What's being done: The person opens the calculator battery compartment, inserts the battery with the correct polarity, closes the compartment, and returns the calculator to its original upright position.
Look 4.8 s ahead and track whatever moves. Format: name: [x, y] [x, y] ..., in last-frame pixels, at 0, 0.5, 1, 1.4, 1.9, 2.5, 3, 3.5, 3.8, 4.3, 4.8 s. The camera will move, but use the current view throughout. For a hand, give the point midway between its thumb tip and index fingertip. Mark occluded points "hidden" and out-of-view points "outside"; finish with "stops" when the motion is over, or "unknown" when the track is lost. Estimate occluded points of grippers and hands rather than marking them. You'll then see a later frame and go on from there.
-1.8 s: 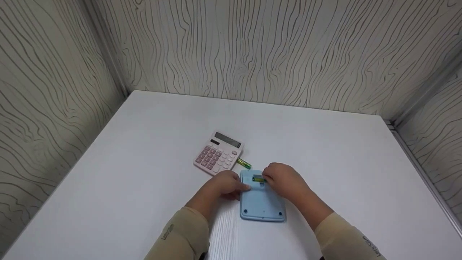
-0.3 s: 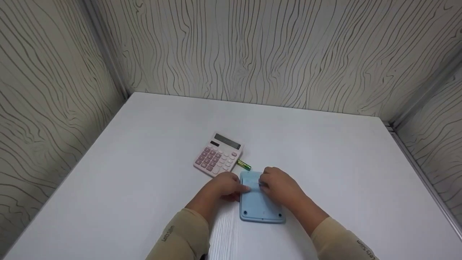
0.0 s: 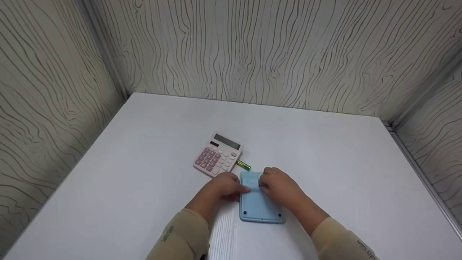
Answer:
blue calculator: [261, 198] [261, 198] [261, 198] [261, 197] [261, 197] [263, 187] [264, 177] [268, 170] [272, 171] [275, 168] [274, 163]
blue battery cover: [258, 181] [260, 180] [261, 181] [261, 181] [261, 181] [263, 171] [265, 161] [266, 155] hidden hidden hidden
left hand: [251, 195] [251, 195] [251, 196] [251, 196] [251, 196] [253, 186] [256, 173] [265, 167] [272, 170] [275, 166] [273, 164]
right hand: [265, 193] [269, 187] [280, 184] [281, 190] [280, 192] [282, 181] [283, 169] [278, 161] [276, 160] [280, 158] [285, 154]

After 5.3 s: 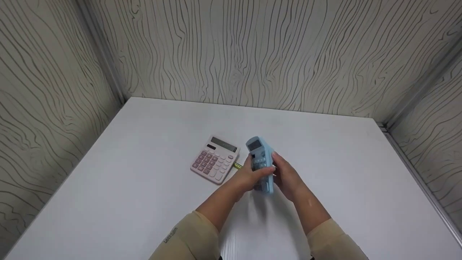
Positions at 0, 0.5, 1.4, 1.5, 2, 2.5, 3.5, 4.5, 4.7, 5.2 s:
blue calculator: [262, 165] [251, 159] [268, 156] [271, 157] [282, 164] [285, 166] [288, 162] stops
left hand: [267, 164] [257, 161] [261, 162] [261, 163] [273, 170] [278, 172] [288, 169] [286, 168] [280, 165] [249, 154]
right hand: [274, 157] [266, 171] [289, 168] [292, 169] [304, 175] [310, 177] [313, 178] [313, 175] [311, 170] [287, 157]

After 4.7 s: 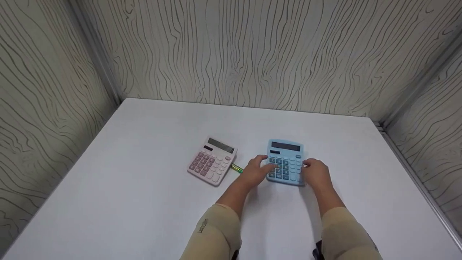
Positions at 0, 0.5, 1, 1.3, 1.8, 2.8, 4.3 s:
pink calculator: [212, 161] [212, 161] [212, 161] [212, 161] [213, 161] [213, 160] [240, 164]
left hand: [278, 166] [247, 155] [211, 155] [203, 159] [200, 162] [201, 162] [228, 161]
right hand: [309, 171] [285, 157] [254, 160] [247, 157] [239, 155] [238, 154] [267, 156]

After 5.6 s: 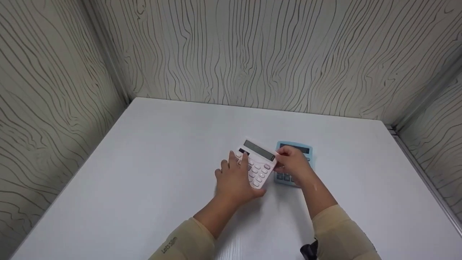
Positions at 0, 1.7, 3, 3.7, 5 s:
pink calculator: [253, 166] [256, 158] [259, 172] [257, 186] [249, 201]
pink battery cover: hidden hidden [261, 155] [259, 171] [249, 184]
left hand: [260, 177] [265, 156] [252, 157] [250, 175] [240, 193]
right hand: [280, 161] [269, 158] [276, 163] [274, 174] [264, 192]

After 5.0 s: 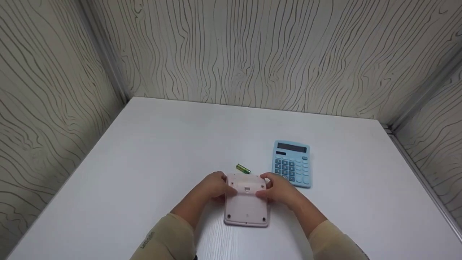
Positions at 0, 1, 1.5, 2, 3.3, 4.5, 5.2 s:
pink battery cover: [247, 183] [247, 184] [247, 184] [244, 184] [244, 181] [259, 177] [272, 182]
right hand: [262, 191] [261, 192] [253, 189] [251, 192] [250, 192] [268, 188] [281, 191]

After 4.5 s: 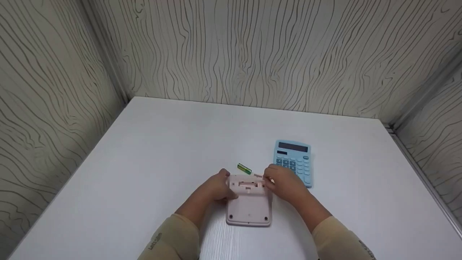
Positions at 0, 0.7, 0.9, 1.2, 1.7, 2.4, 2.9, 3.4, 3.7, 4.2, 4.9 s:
pink battery cover: [261, 176] [274, 182] [273, 183] [272, 186] [272, 187] hidden hidden hidden hidden hidden hidden
right hand: [270, 187] [283, 191] [282, 193] [281, 196] [279, 197] [259, 178] [251, 175] [250, 174] [248, 176] [249, 173] [250, 167]

